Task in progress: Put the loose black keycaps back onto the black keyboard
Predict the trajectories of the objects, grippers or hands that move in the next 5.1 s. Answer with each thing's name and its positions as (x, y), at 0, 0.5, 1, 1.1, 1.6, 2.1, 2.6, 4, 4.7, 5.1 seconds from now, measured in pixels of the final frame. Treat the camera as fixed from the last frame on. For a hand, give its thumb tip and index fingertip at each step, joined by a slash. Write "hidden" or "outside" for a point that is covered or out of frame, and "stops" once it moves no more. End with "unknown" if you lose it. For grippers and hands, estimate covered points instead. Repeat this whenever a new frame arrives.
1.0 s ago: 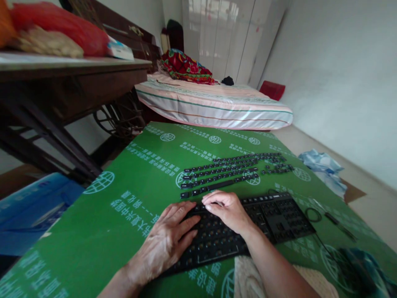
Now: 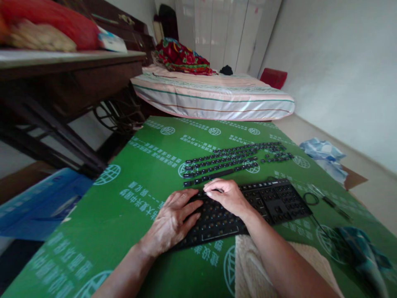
left hand: (196, 213)/(203, 205) (197, 217)/(204, 207) (195, 215)/(202, 205) (194, 215)/(202, 205) (193, 214)/(201, 205) (192, 212)/(201, 205) (190, 210)/(200, 204) (188, 211)/(198, 203) (191, 211)/(200, 204) (194, 211)/(202, 204)
right hand: (206, 193)/(203, 193) (207, 196)/(203, 196) (205, 194)/(201, 195) (205, 194)/(201, 195) (205, 194)/(200, 194) (205, 193)/(201, 193) (204, 191)/(200, 191) (214, 155)/(212, 155) (213, 156)/(213, 158) (210, 161)/(208, 159)

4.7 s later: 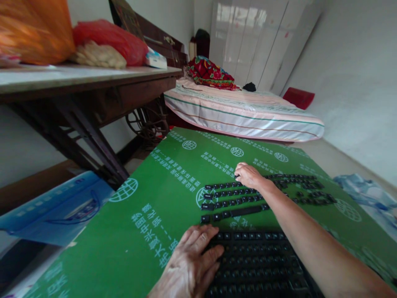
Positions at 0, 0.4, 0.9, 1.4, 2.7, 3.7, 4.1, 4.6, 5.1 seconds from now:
black keycap: (237, 176) (238, 185) (235, 244) (230, 247) (232, 245) (231, 241) (230, 234) stops
left hand: (213, 261)/(225, 252) (217, 263)/(227, 253) (220, 264)/(228, 253) (221, 265)/(228, 253) (223, 264)/(233, 254) (221, 261)/(232, 253) (222, 261)/(233, 252) (219, 262)/(229, 248) (220, 262)/(228, 246)
right hand: (237, 181)/(237, 183) (237, 190)/(234, 187) (235, 248)/(231, 249) (233, 251)/(232, 256) (235, 249)/(229, 249) (235, 254)/(228, 249) (239, 257)/(232, 249) (239, 259)/(231, 250) (237, 261)/(231, 253)

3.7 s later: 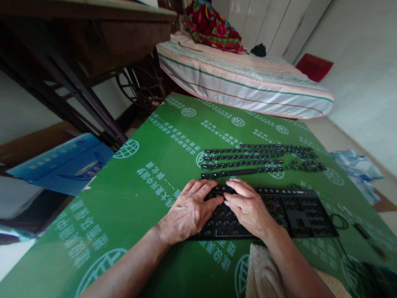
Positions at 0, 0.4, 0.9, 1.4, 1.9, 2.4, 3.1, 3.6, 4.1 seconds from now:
left hand: (215, 205)/(224, 200) (215, 205)/(225, 200) (213, 205)/(221, 197) (214, 205)/(221, 195) (211, 206)/(217, 194) (218, 211)/(224, 199) (219, 211)/(226, 197) (220, 219)/(223, 201) (221, 224)/(223, 202)
right hand: (227, 201)/(221, 198) (230, 204)/(224, 199) (229, 204)/(223, 199) (228, 205)/(223, 201) (247, 188)/(242, 185) (249, 186)/(242, 184) (249, 185)/(242, 184) (245, 188)/(240, 187) (243, 191)/(239, 189)

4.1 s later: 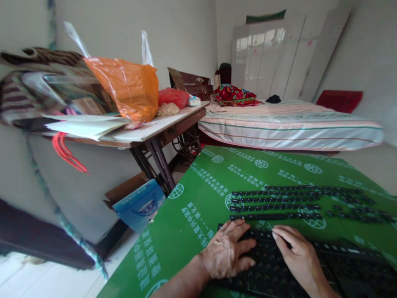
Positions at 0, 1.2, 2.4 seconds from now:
left hand: (255, 269)/(256, 245) (252, 246)/(258, 233) (255, 250)/(258, 237)
right hand: (275, 234)/(272, 232) (355, 287)/(344, 284) outside

